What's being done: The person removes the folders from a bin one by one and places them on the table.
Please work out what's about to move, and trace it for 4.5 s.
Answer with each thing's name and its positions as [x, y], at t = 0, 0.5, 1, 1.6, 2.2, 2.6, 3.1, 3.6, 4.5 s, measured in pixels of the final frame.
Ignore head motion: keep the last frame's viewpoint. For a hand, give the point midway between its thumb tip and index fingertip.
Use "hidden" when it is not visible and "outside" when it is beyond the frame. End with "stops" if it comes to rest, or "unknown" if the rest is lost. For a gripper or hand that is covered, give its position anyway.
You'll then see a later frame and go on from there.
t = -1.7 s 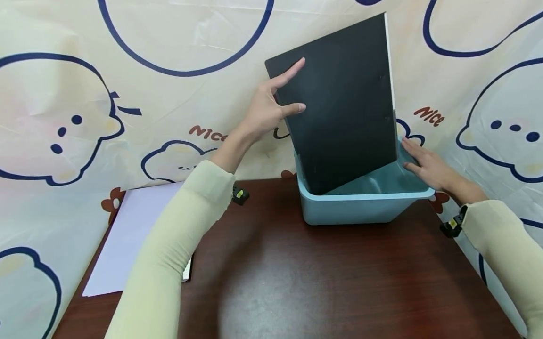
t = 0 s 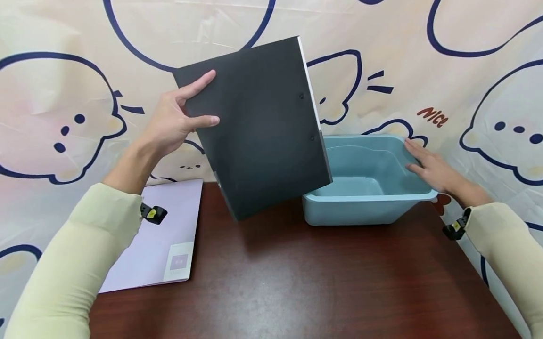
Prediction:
black folder: [259, 129] [237, 140] [224, 167] [237, 196] [246, 211] [248, 215] [246, 221] stops
left hand: [211, 97] [187, 105] [180, 128] [204, 158] [215, 175] [219, 180] [221, 187] [219, 188] [211, 192]

